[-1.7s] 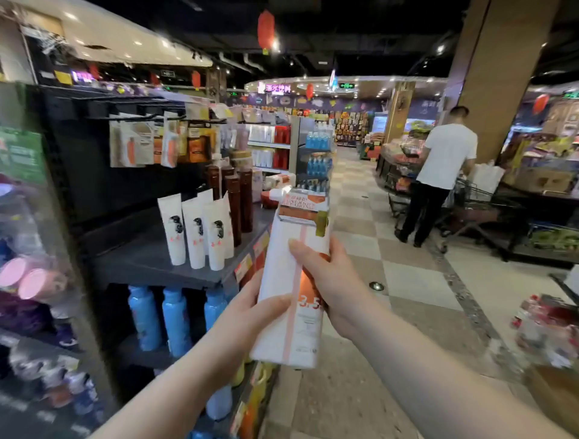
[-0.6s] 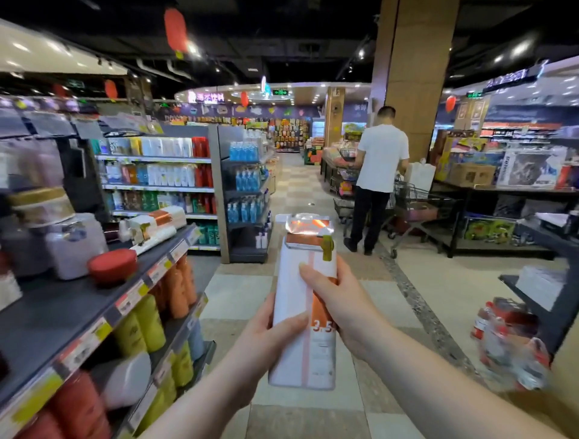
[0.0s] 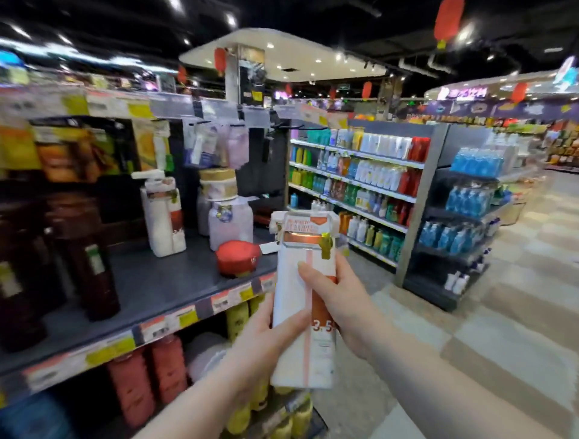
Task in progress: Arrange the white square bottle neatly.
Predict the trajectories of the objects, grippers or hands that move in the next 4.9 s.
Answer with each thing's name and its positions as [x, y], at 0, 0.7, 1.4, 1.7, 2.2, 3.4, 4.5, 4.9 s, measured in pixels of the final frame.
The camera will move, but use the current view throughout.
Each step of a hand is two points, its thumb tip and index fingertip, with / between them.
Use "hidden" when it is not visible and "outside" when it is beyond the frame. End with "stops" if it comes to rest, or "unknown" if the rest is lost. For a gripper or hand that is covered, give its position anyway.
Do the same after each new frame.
white square pump bottle: [306, 303] [184, 230] [176, 234] [176, 234] [176, 234] [167, 194] stops
white square pump bottle: [308, 226] [308, 226] [308, 226] [308, 226] [308, 226] [308, 226] [311, 220] [308, 201]
left hand: [311, 317]/[301, 286] [194, 240]/[178, 218] [192, 250]/[169, 229] [189, 254]/[167, 226] [188, 253]/[170, 227] [272, 226]/[273, 220] [295, 218]/[294, 214] [322, 196]/[300, 193]
right hand: [298, 267]/[307, 248] [179, 223]/[182, 191] [180, 244]/[177, 222] [179, 245]/[178, 218] [179, 246]/[174, 218] [267, 217]/[264, 215] [312, 227]/[302, 204] [315, 205]/[307, 188]

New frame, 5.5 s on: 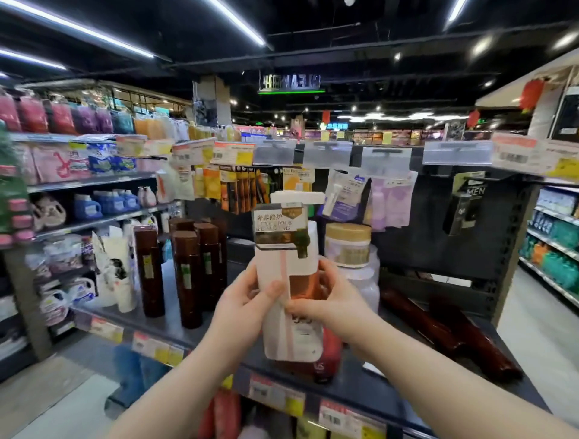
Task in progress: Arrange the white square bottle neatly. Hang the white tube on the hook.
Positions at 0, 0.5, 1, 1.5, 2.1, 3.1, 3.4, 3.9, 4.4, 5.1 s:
white square pump bottle: [289, 285] [245, 292] [259, 297] [264, 299] [259, 296] stops
white tube with black hair picture: [429, 388] [429, 388] [429, 388] [429, 388] [429, 388] [434, 339] [393, 347] [144, 406] outside [6, 219]
left hand: [282, 282]/[283, 257] [235, 292]/[240, 269] [254, 313]/[251, 275] [260, 315]/[256, 279] [296, 301]/[296, 292] [402, 337]/[402, 338] [416, 386]/[383, 347] outside/[153, 402] outside [5, 235]/[17, 219]
right hand: [283, 308]/[296, 259] [233, 313]/[254, 273] [235, 312]/[269, 274] [251, 316]/[274, 278] [358, 321]/[357, 320] [417, 356]/[414, 334] [389, 326]/[371, 334] [154, 347]/[125, 389] outside outside/[1, 177]

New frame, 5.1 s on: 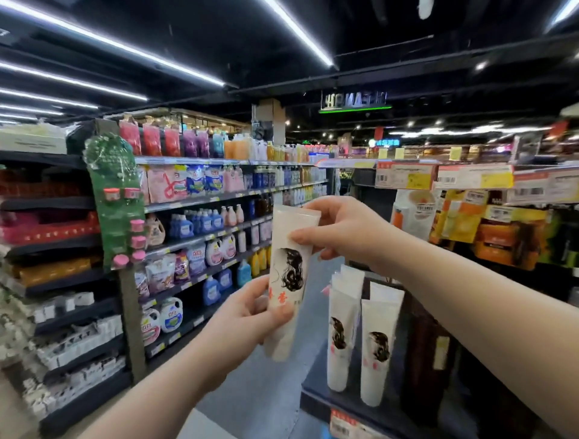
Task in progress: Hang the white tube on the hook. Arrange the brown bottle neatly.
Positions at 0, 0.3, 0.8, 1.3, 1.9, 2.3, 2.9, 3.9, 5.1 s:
white tube with black hair picture: [289, 281] [322, 239] [358, 229] [377, 272] [381, 283] [385, 285] [385, 284] [345, 274] hidden
left hand: [294, 306]/[294, 279] [329, 265]/[330, 243] [358, 259]/[362, 245] [359, 273]/[362, 263] [359, 272]/[363, 263] [358, 272]/[362, 261] [358, 269]/[364, 260] [436, 317]/[463, 283] unknown
right hand: [287, 236]/[288, 221] [325, 208]/[327, 196] [372, 217]/[371, 205] [384, 271]/[389, 265] [388, 290]/[390, 283] [389, 290]/[393, 288] [387, 284]/[388, 278] [466, 330]/[486, 317] unknown

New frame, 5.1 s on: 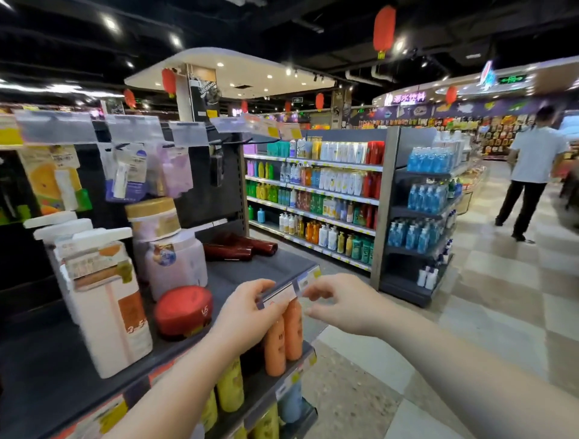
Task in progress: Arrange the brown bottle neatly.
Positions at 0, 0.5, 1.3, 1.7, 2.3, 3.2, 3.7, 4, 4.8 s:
brown bottle with yellow sticker: [226, 253] [226, 253] [226, 253] [229, 252] [221, 260] [251, 257] outside outside outside
brown bottle with green sticker: [249, 243] [249, 243] [250, 250] [254, 242] [260, 234] [262, 234] [232, 354] outside [18, 344]
left hand: [285, 297]/[276, 277] [279, 254]/[268, 243] [254, 248]/[243, 243] [232, 241]/[213, 248] [231, 249]/[211, 256] [267, 248]/[239, 245] outside unknown
right hand: [299, 305]/[295, 294] [295, 250]/[291, 245] [242, 244]/[245, 239] [248, 239]/[247, 236] [254, 228]/[251, 221] [256, 230]/[249, 218] [217, 344]/[192, 339] outside outside/[7, 308]

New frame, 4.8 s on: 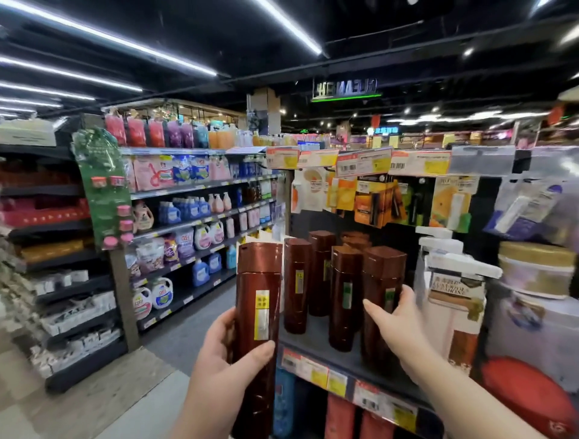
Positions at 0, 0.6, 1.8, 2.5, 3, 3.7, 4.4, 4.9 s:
brown bottle with yellow sticker: [257, 337] [294, 289] [301, 252] [301, 270] [294, 281] [293, 288] stops
brown bottle with yellow sticker: [296, 285] hidden [293, 282] [295, 283] [296, 275] [304, 230] [304, 230] [319, 244]
left hand: [272, 357]/[250, 310] [300, 302]/[288, 267] [301, 255]/[303, 229] [312, 251]/[314, 246] [302, 252]/[307, 250] [295, 222]/[298, 225] [306, 260]/[309, 243] [306, 261]/[311, 242]
right hand: [363, 297]/[385, 281] [371, 301]/[405, 281] [295, 218]/[307, 195] [297, 241]/[302, 219] [290, 256]/[295, 232] [284, 267]/[293, 240] [321, 221]/[316, 218] [323, 243]/[311, 231]

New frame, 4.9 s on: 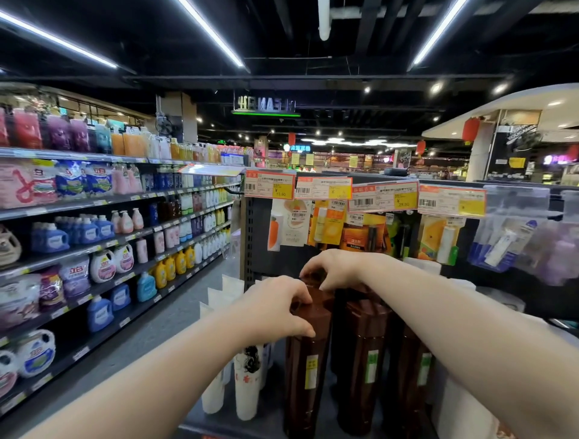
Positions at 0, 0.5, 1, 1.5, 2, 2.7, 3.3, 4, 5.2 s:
brown bottle with yellow sticker: [307, 369] [306, 370] [305, 369] [310, 381] stops
brown bottle with yellow sticker: [317, 294] [317, 294] [312, 282] hidden hidden hidden hidden hidden hidden
brown bottle with green sticker: [364, 366] [364, 366] [364, 366] [371, 370] [369, 366] [377, 367] [376, 370] [374, 369] [370, 364]
left hand: [318, 328]/[314, 296] [319, 328]/[315, 296] [319, 329]/[317, 296] [374, 319]/[354, 284] [375, 326]/[357, 293] [381, 327]/[364, 292] [377, 328]/[364, 292] [377, 324]/[364, 294] [378, 321]/[364, 284]
right hand: [318, 291]/[297, 274] [311, 287]/[296, 267] [316, 282]/[305, 256] [369, 291]/[361, 276] [341, 274]/[337, 264] [346, 273]/[346, 263] [376, 294]/[343, 281] [360, 296]/[347, 275] [408, 341]/[393, 310]

